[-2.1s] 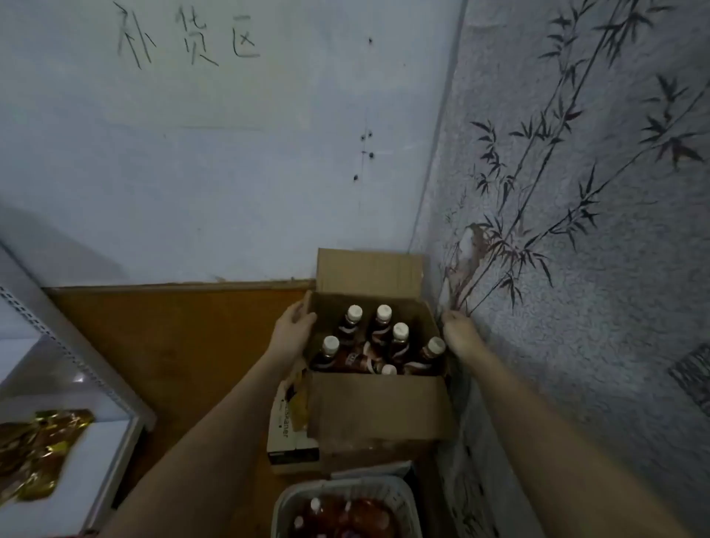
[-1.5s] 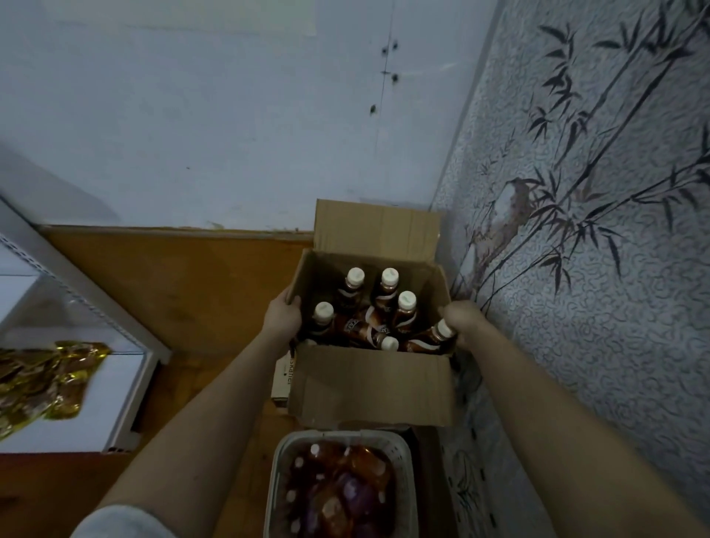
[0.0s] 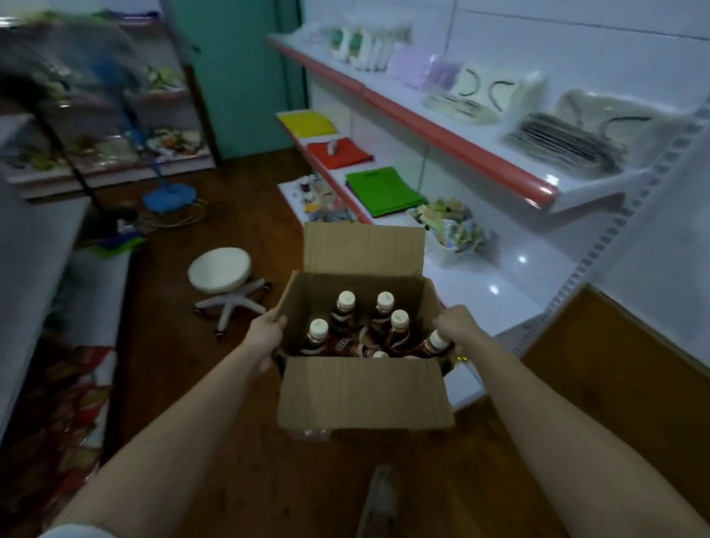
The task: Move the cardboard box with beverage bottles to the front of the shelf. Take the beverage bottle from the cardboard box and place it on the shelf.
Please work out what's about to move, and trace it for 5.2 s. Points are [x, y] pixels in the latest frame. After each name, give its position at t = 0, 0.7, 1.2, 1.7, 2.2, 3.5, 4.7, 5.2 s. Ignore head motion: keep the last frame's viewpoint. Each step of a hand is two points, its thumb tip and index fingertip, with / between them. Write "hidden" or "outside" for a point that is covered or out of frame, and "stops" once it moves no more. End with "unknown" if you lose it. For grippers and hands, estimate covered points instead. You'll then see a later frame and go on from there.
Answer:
open cardboard box: [364, 335] [217, 216] [180, 186] [127, 184] [85, 202] [145, 284] [139, 298] [139, 298]
Nescafe coffee bottle: [315, 341] [315, 341] [315, 341] [315, 341] [315, 341] [315, 341] [145, 317] [146, 315]
Nescafe coffee bottle: [355, 348] [355, 348] [355, 348] [355, 348] [355, 348] [355, 348] [145, 307] [149, 312]
left hand: [282, 320]/[288, 312] [153, 230]/[155, 233] [130, 198]/[133, 200] [86, 201]/[81, 205] [48, 221]/[42, 224] [137, 305]/[131, 309] [148, 314]/[140, 319] [144, 316]/[139, 317]
right hand: [438, 325]/[437, 324] [262, 195]/[262, 188] [211, 166]/[210, 171] [144, 161]/[147, 167] [102, 181]/[102, 187] [142, 267]/[143, 265] [149, 300]/[136, 306] [156, 302]/[155, 304]

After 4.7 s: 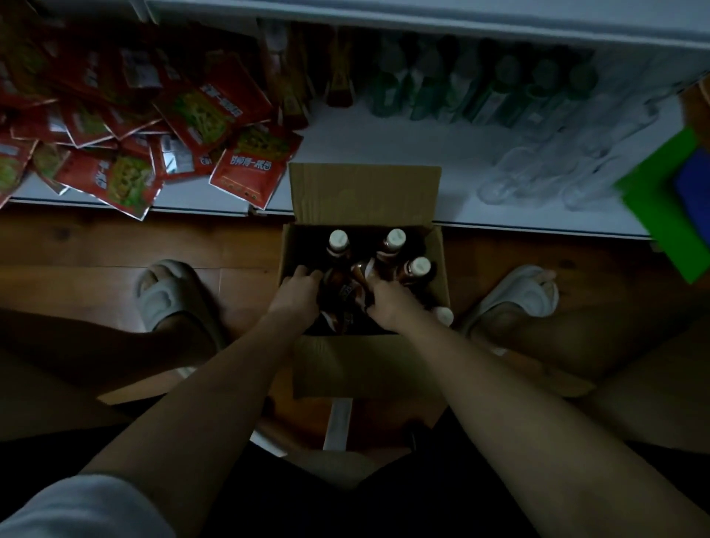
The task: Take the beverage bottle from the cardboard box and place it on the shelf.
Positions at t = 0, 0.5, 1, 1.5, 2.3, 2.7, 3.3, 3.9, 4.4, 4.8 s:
Nescafe coffee bottle: [315, 291] [316, 294] [315, 277] [318, 224] outside outside outside outside outside outside
Nescafe coffee bottle: [353, 291] [350, 292] [366, 280] [382, 216] outside outside outside outside outside outside
left hand: [315, 299]/[319, 277] [315, 290]/[321, 277] [319, 271]/[321, 253] [324, 221]/[307, 184] outside outside outside outside outside outside
right hand: [369, 305]/[369, 267] [376, 315]/[377, 308] [358, 277]/[373, 275] [395, 182]/[394, 163] unknown

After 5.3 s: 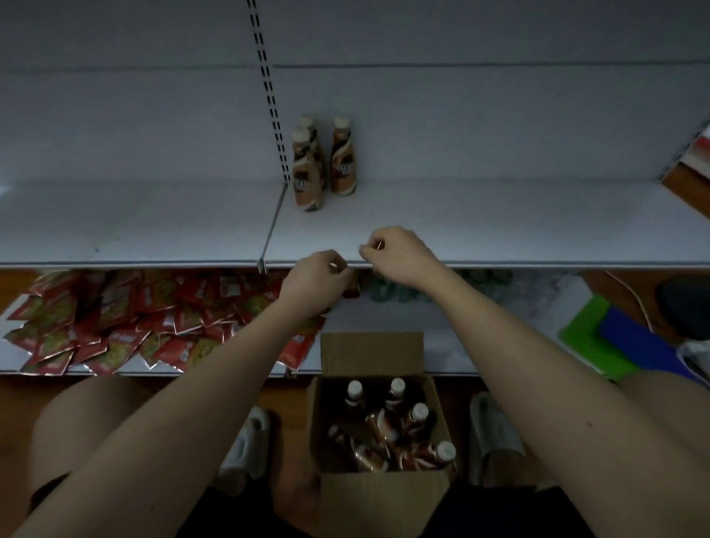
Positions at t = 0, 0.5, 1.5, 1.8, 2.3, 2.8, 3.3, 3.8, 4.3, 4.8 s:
Nescafe coffee bottle: [354, 398] [354, 398] [356, 393] [351, 390] [345, 376] [345, 318] [344, 243] [346, 191] [346, 173] [344, 171]
Nescafe coffee bottle: [395, 396] [395, 396] [397, 392] [398, 387] [394, 372] [401, 322] [407, 246] [401, 198] [389, 162] [379, 161]
left hand: [350, 268]/[347, 269] [343, 361]/[342, 355] [362, 390]/[358, 387] [358, 388]/[353, 383] [350, 368]/[339, 356] [351, 294]/[348, 279] [355, 200]/[344, 188] [356, 152]/[341, 142] [355, 138]/[342, 133] [346, 140]/[337, 142]
right hand: [360, 246]/[370, 261] [388, 347]/[390, 355] [392, 391]/[396, 390] [392, 384]/[397, 382] [393, 360]/[394, 355] [402, 287]/[403, 283] [405, 196]/[411, 200] [394, 147]/[402, 154] [380, 122]/[388, 131] [373, 128]/[382, 137]

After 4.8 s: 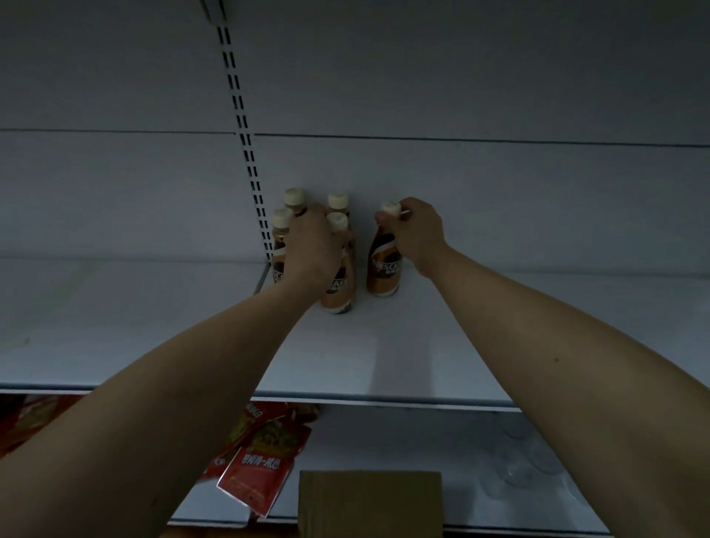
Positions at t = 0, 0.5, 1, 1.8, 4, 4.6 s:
Nescafe coffee bottle: [338, 266] [338, 261] [340, 260] [336, 251] stops
Nescafe coffee bottle: [385, 252] [376, 240] [376, 240] [378, 225] stops
left hand: [343, 227]/[331, 229] [344, 221]/[328, 218] [353, 228]/[327, 216] [361, 321]/[347, 324] outside outside
right hand: [377, 212]/[388, 221] [374, 206]/[375, 211] [366, 218]/[389, 210] [382, 309]/[412, 336] outside outside

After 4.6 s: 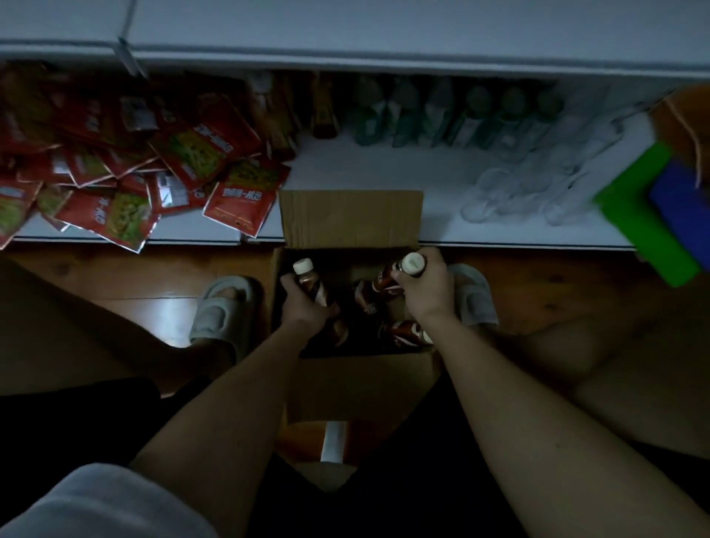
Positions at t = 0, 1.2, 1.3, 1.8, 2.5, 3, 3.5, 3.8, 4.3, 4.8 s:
Nescafe coffee bottle: [395, 277] [478, 41] outside outside outside outside outside outside outside outside
Nescafe coffee bottle: [318, 300] [326, 3] outside outside outside outside outside outside outside outside
left hand: [338, 304]/[300, 276] [339, 40]/outside outside outside outside outside outside outside outside outside
right hand: [394, 271]/[409, 260] outside outside outside outside outside outside outside outside outside

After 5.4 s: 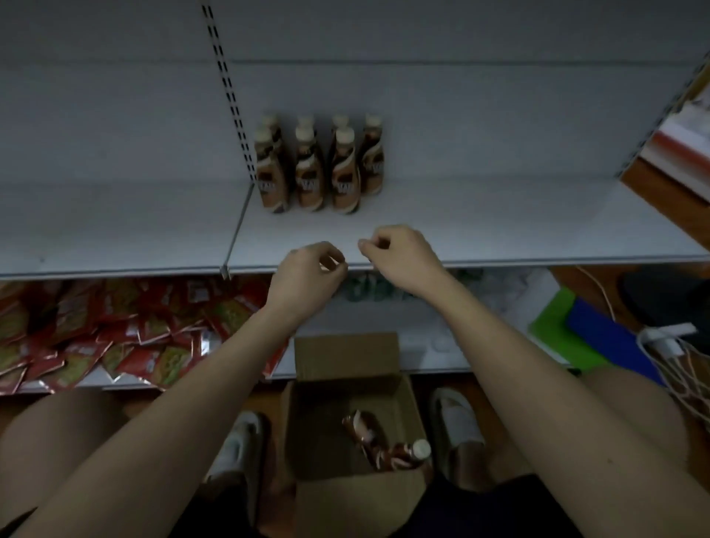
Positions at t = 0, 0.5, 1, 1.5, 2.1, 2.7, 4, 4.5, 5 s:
Nescafe coffee bottle: [403, 456] [403, 456] [399, 452] [401, 439] [396, 422] [388, 384] [398, 211] [378, 166] [371, 160]
Nescafe coffee bottle: [365, 436] [365, 436] [365, 436] [373, 431] [361, 434] [332, 381] [328, 220] [338, 194] [343, 188]
left hand: [345, 261]/[345, 258] [350, 390]/[355, 378] [357, 434]/[367, 416] [366, 442]/[374, 424] [342, 448]/[350, 420] [338, 402]/[324, 374] [350, 243]/[329, 207] [354, 225]/[335, 190] [357, 219]/[340, 187]
right hand: [360, 240]/[375, 263] [383, 387]/[390, 386] [396, 449]/[402, 431] [412, 441]/[409, 433] [414, 430]/[402, 413] [402, 362]/[391, 349] [395, 177]/[400, 158] [388, 141]/[384, 130] [378, 137]/[375, 128]

